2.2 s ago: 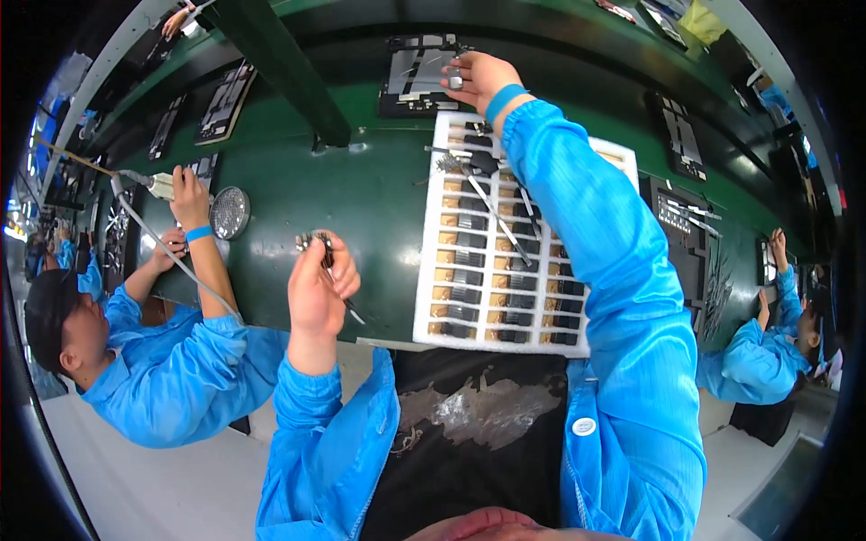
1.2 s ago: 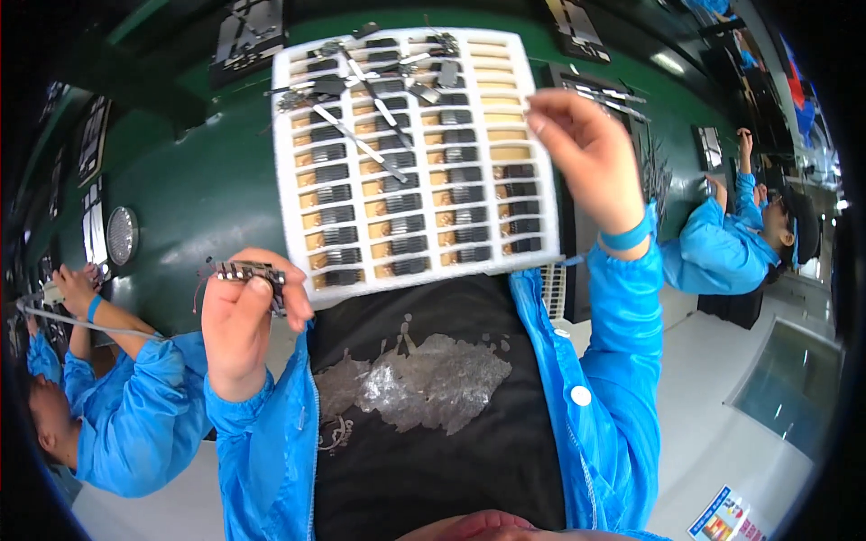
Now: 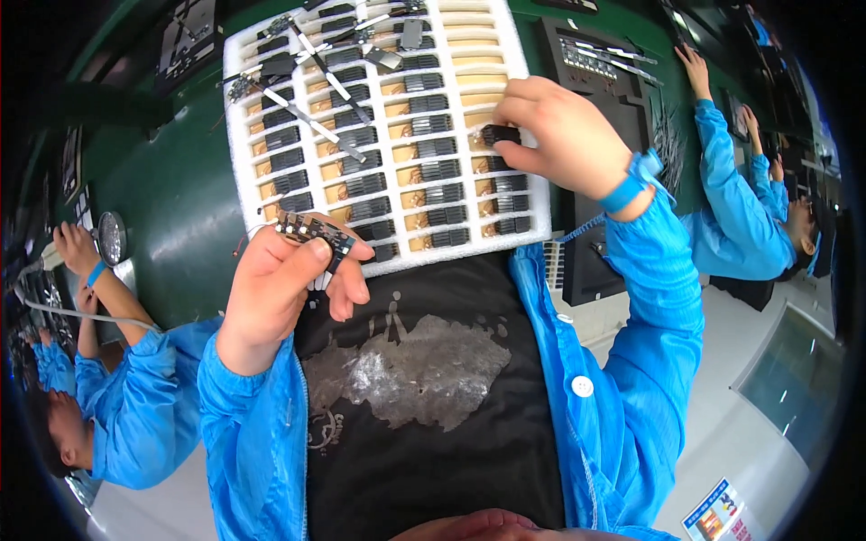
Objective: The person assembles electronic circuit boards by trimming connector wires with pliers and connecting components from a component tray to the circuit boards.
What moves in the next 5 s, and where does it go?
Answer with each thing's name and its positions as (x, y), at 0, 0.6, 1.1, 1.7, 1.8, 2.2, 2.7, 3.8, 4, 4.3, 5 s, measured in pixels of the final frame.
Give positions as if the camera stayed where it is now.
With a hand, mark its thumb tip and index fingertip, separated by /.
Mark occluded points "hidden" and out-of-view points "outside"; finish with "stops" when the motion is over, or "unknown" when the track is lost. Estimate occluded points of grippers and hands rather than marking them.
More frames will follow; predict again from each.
bunch of small circuit boards with ribbon cables: (315, 234) (330, 233) (343, 225) (348, 203) (351, 198) (353, 197) (349, 200) (348, 197) (341, 194) (341, 204) (344, 201)
black speaker modules with wires: (502, 135) (433, 132) (430, 134) (441, 139) stops
left hand: (320, 234)/(356, 249) (336, 240)/(375, 248) (348, 230)/(386, 236) (363, 210)/(384, 209) (368, 204)/(388, 203) (369, 207)/(389, 205) (365, 208)/(385, 206) (371, 199)/(380, 194) (373, 199)/(371, 188) (378, 208)/(369, 199) (377, 205)/(377, 202)
right hand: (509, 142)/(507, 122) (451, 150)/(446, 119) (457, 152)/(441, 132) (459, 183)/(441, 177) (454, 187)/(436, 180) (441, 206)/(423, 203) (466, 200)/(416, 221) (423, 217)/(421, 208) (414, 211)/(414, 201) (409, 213)/(412, 204) (414, 214)/(407, 197)

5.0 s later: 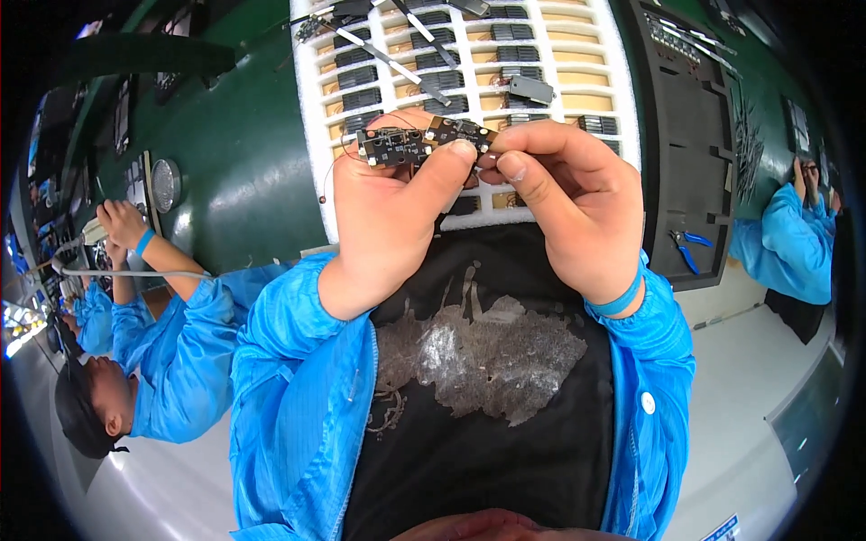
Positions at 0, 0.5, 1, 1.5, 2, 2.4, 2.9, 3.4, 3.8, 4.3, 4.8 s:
bunch of small circuit boards with ribbon cables: (425, 141) (434, 142) (456, 152) (446, 143) (416, 136) (411, 136) (416, 146) (415, 144) (415, 145) (421, 139) (412, 151)
left hand: (463, 148)/(463, 145) (466, 151)/(469, 136) (480, 160)/(496, 128) (473, 154)/(486, 135) (454, 143)/(463, 116) (438, 142)/(445, 118) (449, 152)/(444, 128) (447, 153)/(443, 130) (447, 154)/(442, 130) (447, 148)/(454, 125) (445, 159)/(440, 140)
right hand: (506, 161)/(498, 142) (518, 146)/(523, 123) (528, 123)/(531, 97) (514, 132)/(509, 113) (538, 124)/(529, 120) (495, 160)/(488, 151) (489, 165)/(487, 159) (493, 160)/(489, 152) (493, 160)/(489, 152) (497, 159)/(490, 149) (491, 164)/(489, 155)

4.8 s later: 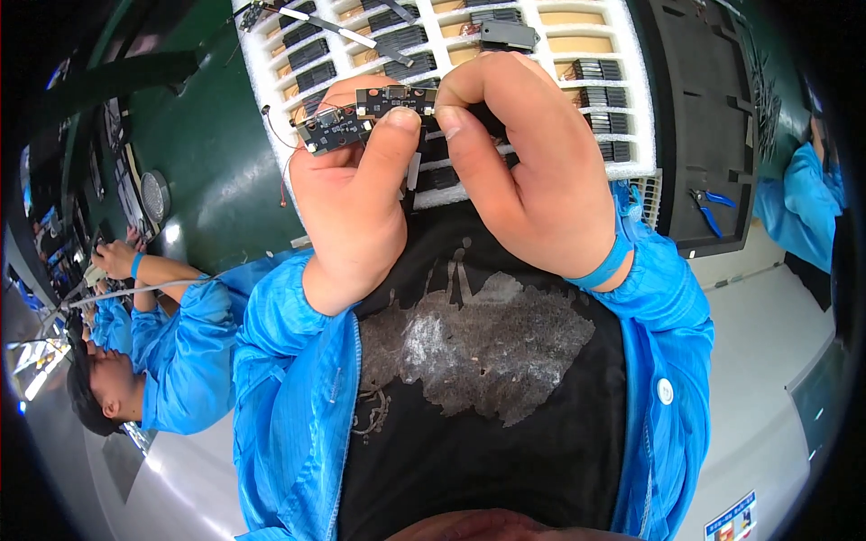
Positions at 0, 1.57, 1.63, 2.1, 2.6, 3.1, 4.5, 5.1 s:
bunch of small circuit boards with ribbon cables: (365, 115) (146, 201) (166, 191) (236, 178) (265, 185) (361, 166) (444, 61) (447, 64)
black speaker modules with wires: (507, 35) (507, 35) (507, 35) (507, 35) (507, 35) (555, 29) (566, 34) (566, 34)
left hand: (405, 117)/(398, 96) (140, 197)/(163, 172) (156, 188)/(187, 162) (214, 177)/(272, 158) (240, 186)/(316, 161) (341, 163)/(428, 165) (461, 54)/(469, 61) (478, 63)/(467, 70)

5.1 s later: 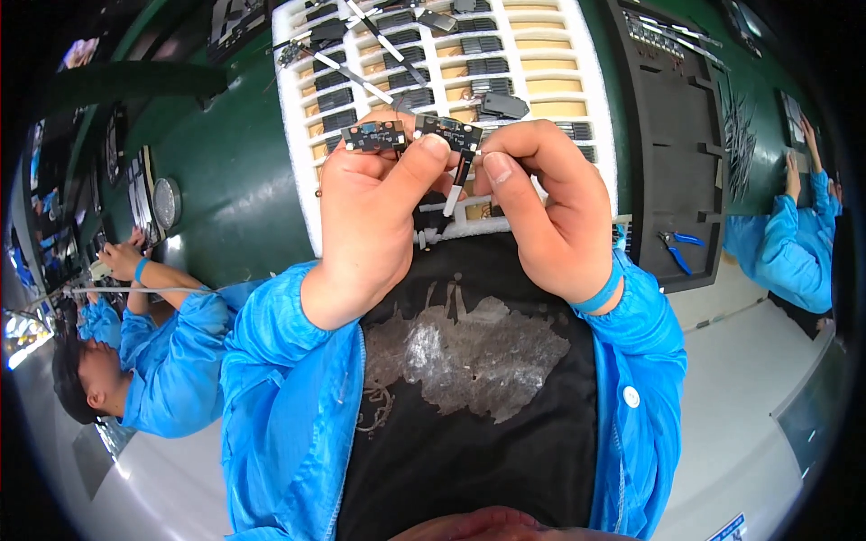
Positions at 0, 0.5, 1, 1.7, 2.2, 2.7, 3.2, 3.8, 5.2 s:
bunch of small circuit boards with ribbon cables: (411, 135) (402, 144) (403, 150) (404, 152) (419, 161) (376, 158) (280, 143) (291, 176) (390, 171)
circuit board with ribbon cable and speaker: hidden hidden hidden hidden hidden (430, 156) outside outside hidden
black speaker modules with wires: (505, 105) (505, 105) (505, 105) (505, 105) (505, 105) (505, 105) (505, 105) (505, 105) (527, 117)
left hand: (431, 135)/(426, 139) (427, 146)/(431, 148) (430, 155)/(415, 156) (431, 164)/(422, 150) (451, 183)/(430, 177) (421, 203)/(420, 173) (261, 138)/(315, 128) (273, 170)/(324, 158) (375, 169)/(396, 163)
right hand: (493, 165)/(486, 160) (485, 159)/(484, 152) (479, 164)/(481, 155) (469, 178)/(473, 170) (488, 197)/(487, 187) (457, 149)/(467, 157) outside outside (528, 129)/(527, 120)

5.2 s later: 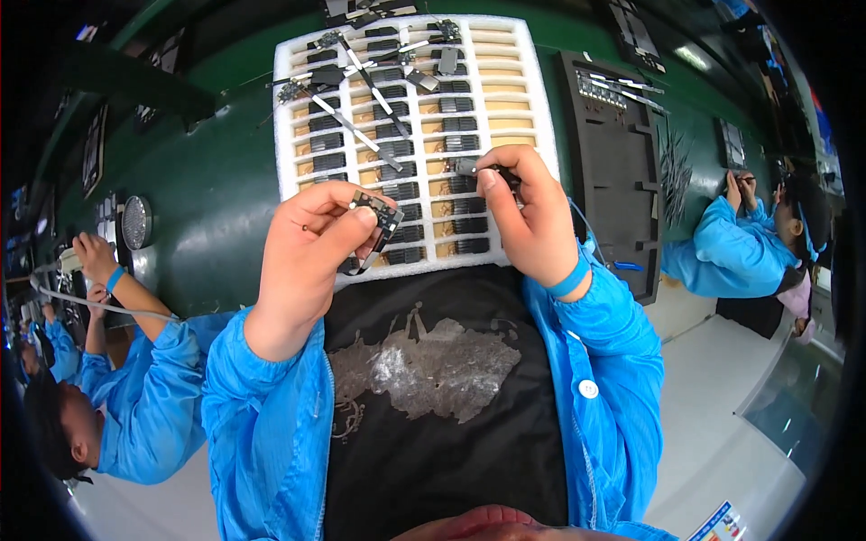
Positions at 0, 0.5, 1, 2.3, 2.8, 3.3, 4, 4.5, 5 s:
bunch of small circuit boards with ribbon cables: (377, 212) (415, 189) (417, 193) (417, 200) (417, 204) (418, 203) (416, 199) (411, 190) (409, 195)
black speaker modules with wires: (484, 170) (494, 201) (480, 215) (472, 213) stops
left hand: (366, 209)/(382, 205) (409, 186)/(409, 190) (412, 197)/(408, 192) (414, 203)/(410, 199) (415, 207)/(410, 201) (415, 202)/(414, 202) (413, 197)/(412, 199) (406, 191)/(402, 194) (406, 193)/(403, 194)
right hand: (484, 180)/(484, 172) (466, 202)/(466, 194) (448, 224)/(449, 220) (448, 227)/(442, 227) (443, 228)/(442, 233) (447, 226)/(444, 232) (444, 220)/(441, 227) (441, 219)/(439, 210) (440, 220)/(439, 211)

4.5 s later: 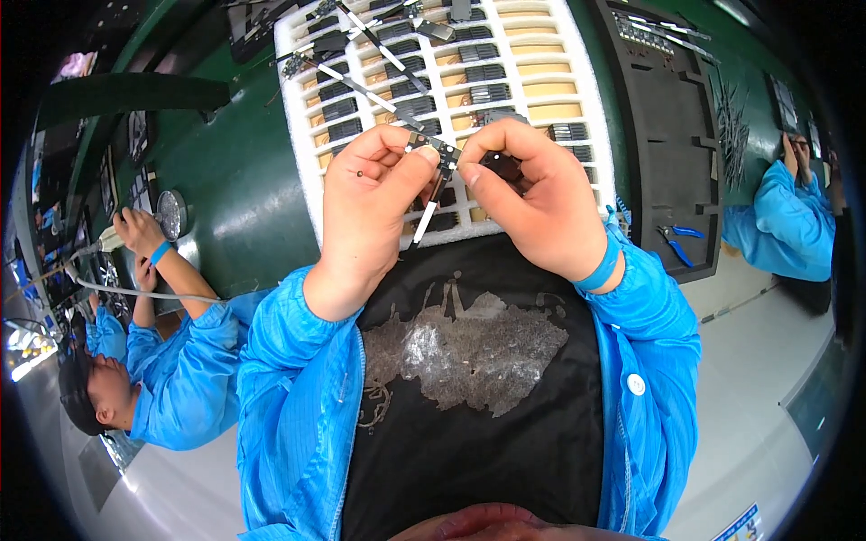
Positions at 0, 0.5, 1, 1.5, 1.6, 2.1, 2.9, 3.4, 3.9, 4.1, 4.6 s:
bunch of small circuit boards with ribbon cables: (434, 149) (433, 154) (433, 160) (427, 172) (434, 184) (465, 154) outside outside stops
black speaker modules with wires: (502, 165) (500, 169) (498, 174) (493, 179) (491, 188) (519, 20) outside hidden hidden hidden hidden
left hand: (429, 149)/(424, 154) (429, 153)/(426, 154) (430, 162)/(424, 169) (426, 163)/(416, 169) (435, 179)/(420, 182) (452, 170)/(452, 159) (294, 148)/(307, 147) (323, 190)/(337, 193) (557, 186)/(566, 178) (640, 104)/(632, 86) (613, 28)/(612, 7)
right hand: (471, 179)/(468, 169) (469, 181)/(468, 170) (464, 183)/(466, 172) (465, 191)/(464, 173) (462, 205)/(467, 186) (478, 190)/(468, 180) outside outside (642, 342)/(635, 344) (668, 300)/(670, 301) (667, 246)/(680, 242)

